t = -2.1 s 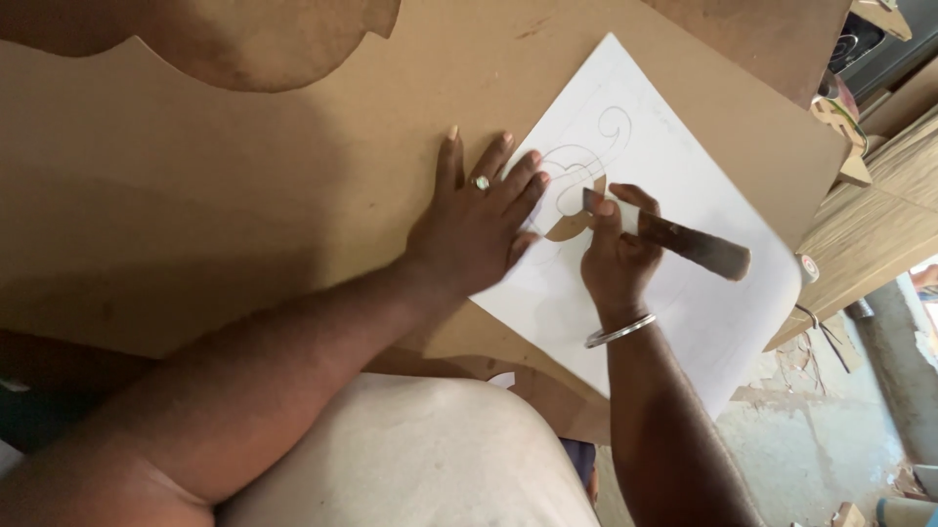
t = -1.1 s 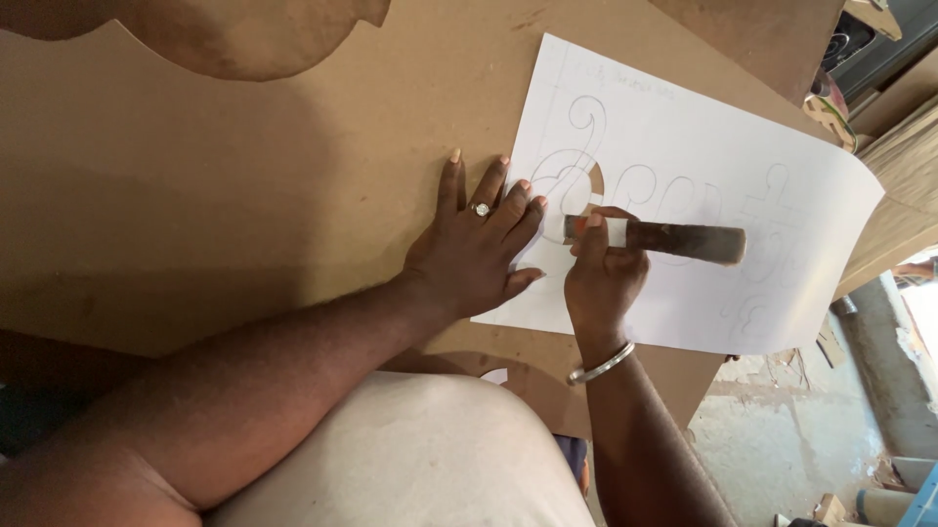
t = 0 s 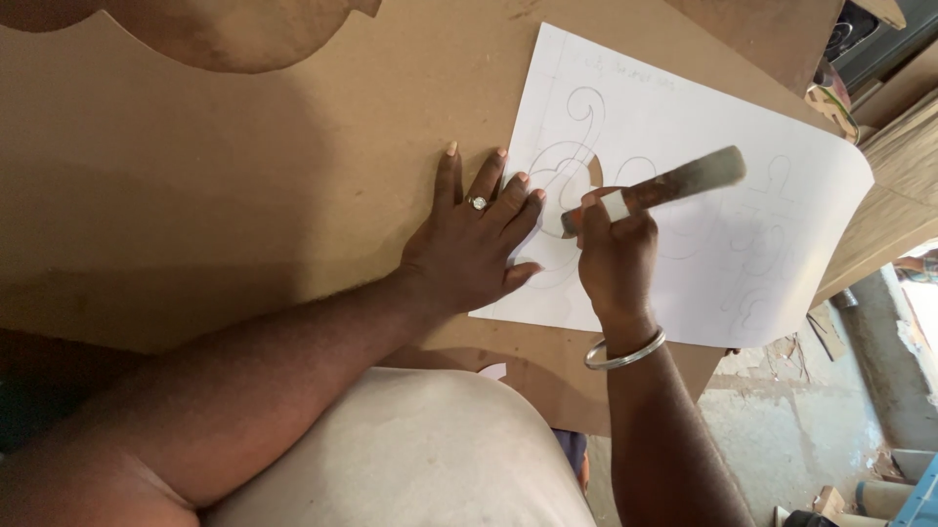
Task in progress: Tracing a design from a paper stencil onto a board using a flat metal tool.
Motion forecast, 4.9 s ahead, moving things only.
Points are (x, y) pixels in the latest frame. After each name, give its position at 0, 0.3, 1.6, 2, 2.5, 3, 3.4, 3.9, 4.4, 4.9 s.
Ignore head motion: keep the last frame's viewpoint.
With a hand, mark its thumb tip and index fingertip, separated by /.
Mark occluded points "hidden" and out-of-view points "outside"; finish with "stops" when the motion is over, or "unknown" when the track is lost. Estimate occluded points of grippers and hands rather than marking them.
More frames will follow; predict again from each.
flat metal knife with taped grip: (655, 192) (659, 212) (678, 249) stops
curved white paper cutout: hidden (551, 215) (588, 175) (578, 197) (568, 204) (565, 204) (573, 203) (584, 202) (595, 201) (592, 202)
left hand: (532, 270)/(536, 192) (534, 269)/(537, 192) (560, 206)/(573, 178) (559, 215)/(545, 203) (533, 231)/(511, 204) (530, 218)/(518, 197) (579, 164)/(632, 133) (572, 176)/(564, 160) (568, 183)/(560, 170) (562, 184)/(556, 171)
right hand: (590, 201)/(581, 207) (590, 215)/(580, 216) (628, 224)/(620, 211) (634, 228)/(624, 213) stops

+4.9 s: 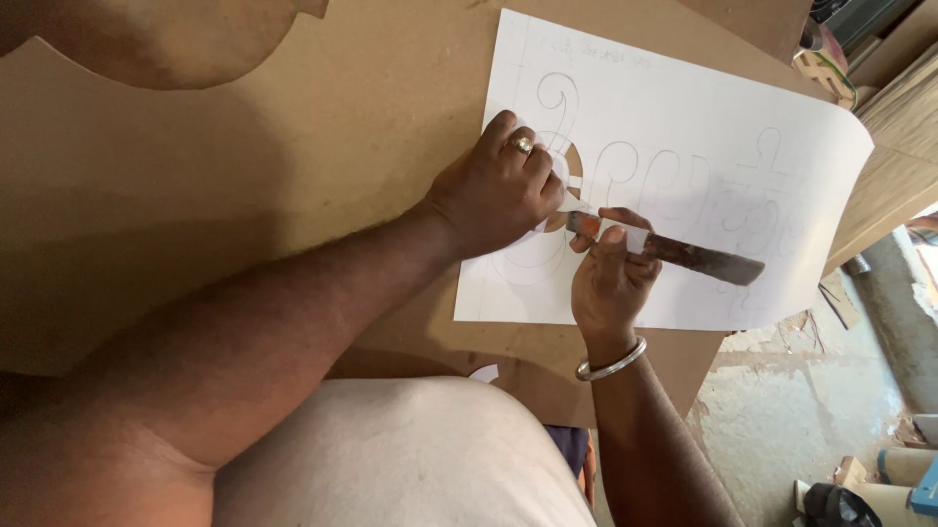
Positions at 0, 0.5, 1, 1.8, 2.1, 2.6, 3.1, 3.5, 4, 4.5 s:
white paper stencil sheet: (652, 184) (652, 184) (652, 184) (652, 184) (652, 184) (652, 184) (652, 217) (648, 224) (665, 192) (683, 179)
flat metal knife with taped grip: (664, 249) (664, 248) (656, 252) (639, 197) (636, 196) (645, 178) (647, 270) (643, 284) (660, 280) (666, 255)
curved white paper cutout: (572, 202) (522, 278) (472, 354) (472, 354) (472, 354) (472, 354) (472, 354) (472, 354) hidden hidden
left hand: (538, 186)/(531, 173) (485, 326)/(475, 304) (500, 258)/(504, 197) (502, 267)/(512, 191) (502, 267)/(511, 191) (505, 265)/(515, 191) (499, 318)/(511, 247) (503, 251)/(514, 166) (496, 300)/(485, 203) (490, 289)/(473, 224)
right hand: (617, 232)/(606, 215) (615, 227)/(606, 213) (603, 229)/(597, 216) (578, 178)/(573, 173) (575, 176)/(569, 171) (580, 173)/(575, 168) (585, 246)/(588, 238) (580, 261)/(581, 252) (608, 238)/(622, 226) (617, 221)/(627, 206)

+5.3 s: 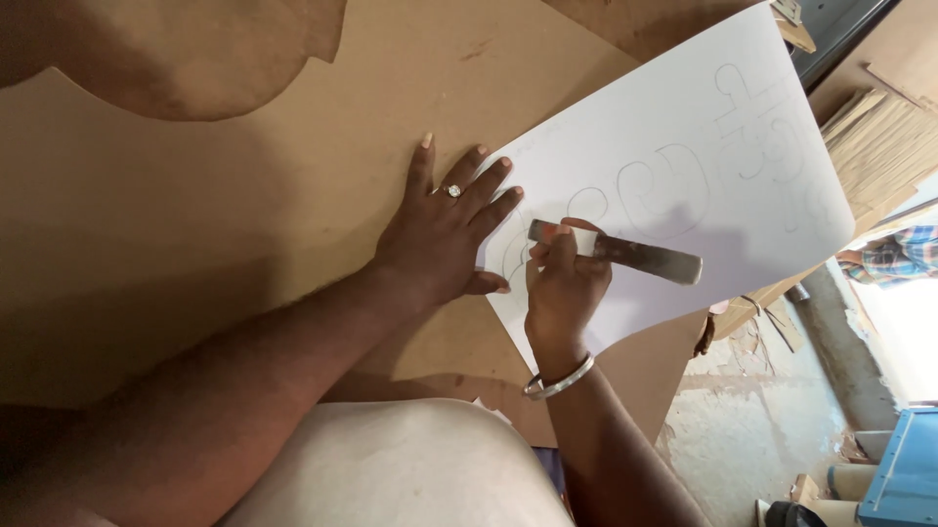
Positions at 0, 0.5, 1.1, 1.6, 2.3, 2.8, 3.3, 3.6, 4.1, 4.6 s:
white paper stencil sheet: (660, 202) (660, 202) (660, 202) (660, 202) (660, 202) (660, 202) (660, 202) (660, 202) (662, 205) (646, 168)
flat metal knife with taped grip: (613, 249) (611, 251) (610, 244) (600, 246) (612, 244) (611, 237) (600, 239) (630, 263) (630, 273) (595, 194)
left hand: (499, 293)/(511, 191) (499, 292)/(510, 189) (498, 293)/(510, 191) (498, 292)/(509, 189) (504, 294)/(513, 189) (503, 295)/(512, 190) (503, 292)/(516, 188) (506, 292)/(518, 190) (494, 261)/(527, 145) (481, 209)/(497, 106)
right hand: (564, 226)/(557, 224) (562, 233)/(555, 227) (559, 229)/(552, 227) (546, 232)/(541, 228) (563, 225)/(551, 222) (561, 222)/(556, 218) (546, 226)/(544, 222) (577, 244)/(581, 233) (586, 242)/(591, 229) (537, 174)/(534, 170)

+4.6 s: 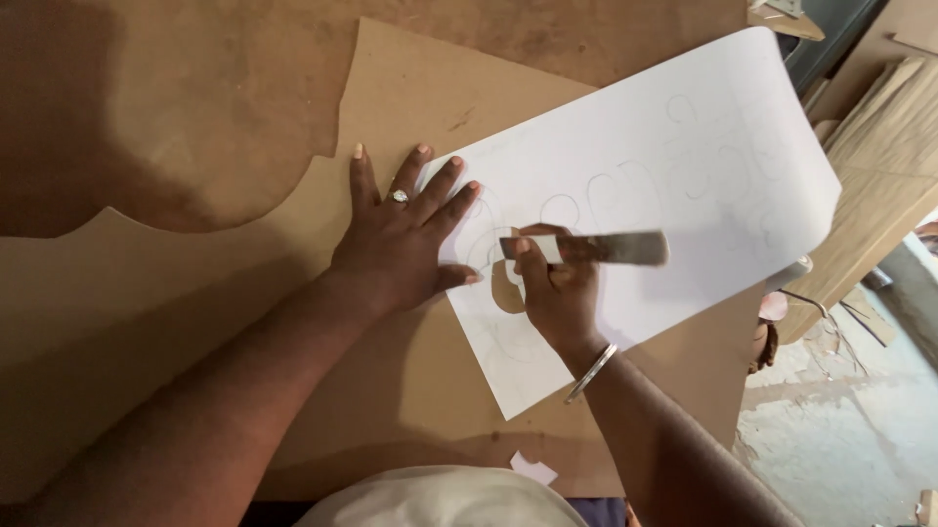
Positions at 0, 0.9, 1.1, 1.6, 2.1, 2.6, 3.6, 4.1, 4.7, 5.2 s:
white paper stencil sheet: (627, 217) (599, 217) stops
flat metal knife with taped grip: (583, 249) (573, 198) (563, 179) (556, 178) (557, 182) (557, 184) (559, 199) (558, 204) (580, 192) (576, 192)
right hand: (522, 240)/(519, 236) (515, 211)/(514, 229) (508, 203)/(512, 209) (502, 206)/(510, 224) (503, 211)/(509, 224) (505, 214)/(507, 221) (507, 228)/(506, 233) (510, 235)/(505, 237) (522, 211)/(520, 227) (518, 208)/(515, 218)

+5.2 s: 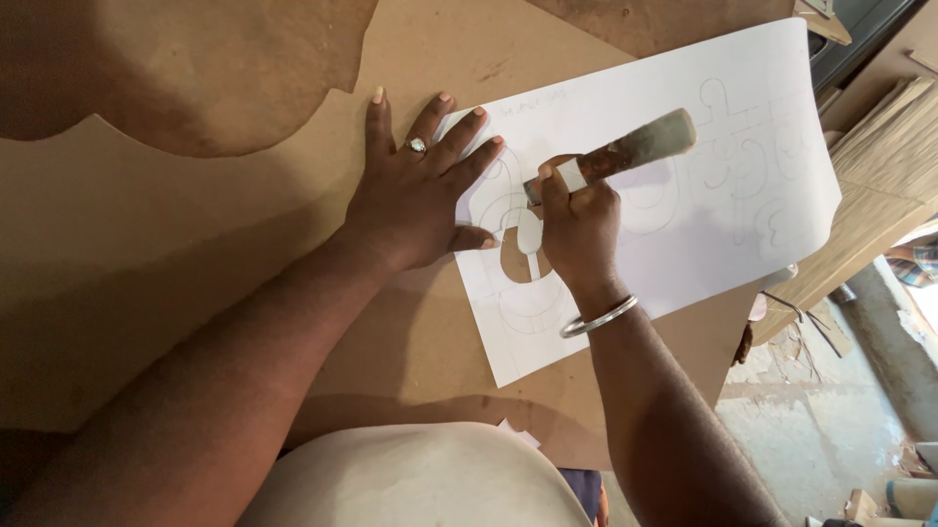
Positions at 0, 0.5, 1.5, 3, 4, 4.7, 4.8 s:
flat metal knife with taped grip: (610, 160) (610, 163) (591, 144) (586, 167) (618, 203) (634, 236) (635, 237)
left hand: (494, 249)/(495, 140) (494, 250)/(496, 138) (492, 250)/(492, 141) (487, 252)/(488, 143) (496, 237)/(499, 155) (521, 219)/(511, 210) (516, 242)/(506, 230)
right hand: (546, 170)/(540, 181) (548, 171)/(543, 179) (537, 176)/(534, 183) (536, 201)/(530, 203) (551, 192)/(545, 188) (575, 207)/(573, 196) (577, 207)/(573, 196)

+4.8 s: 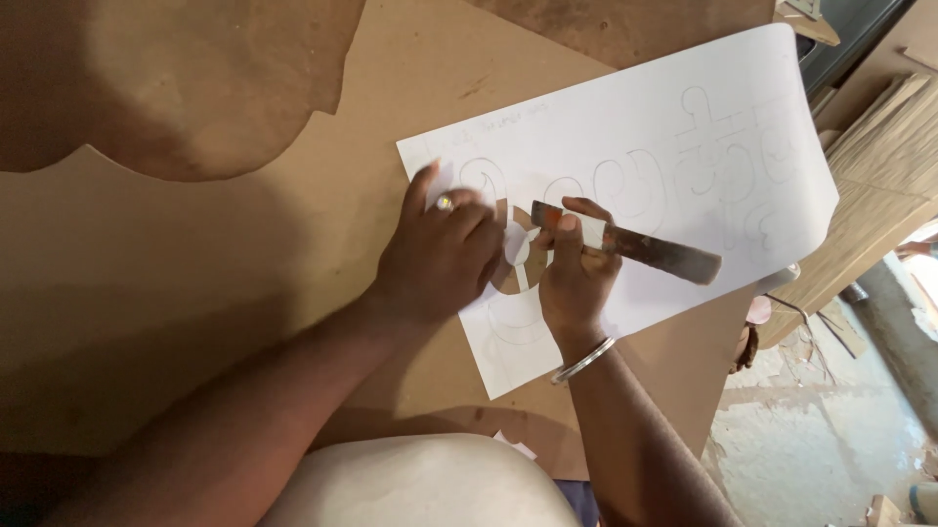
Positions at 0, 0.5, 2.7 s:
flat metal knife with taped grip: (626, 243) (622, 240) (601, 250)
left hand: (505, 249)/(496, 238) (494, 298)/(482, 251) unknown
right hand: (566, 214)/(564, 202) (560, 216)/(561, 204) (553, 232)/(563, 222)

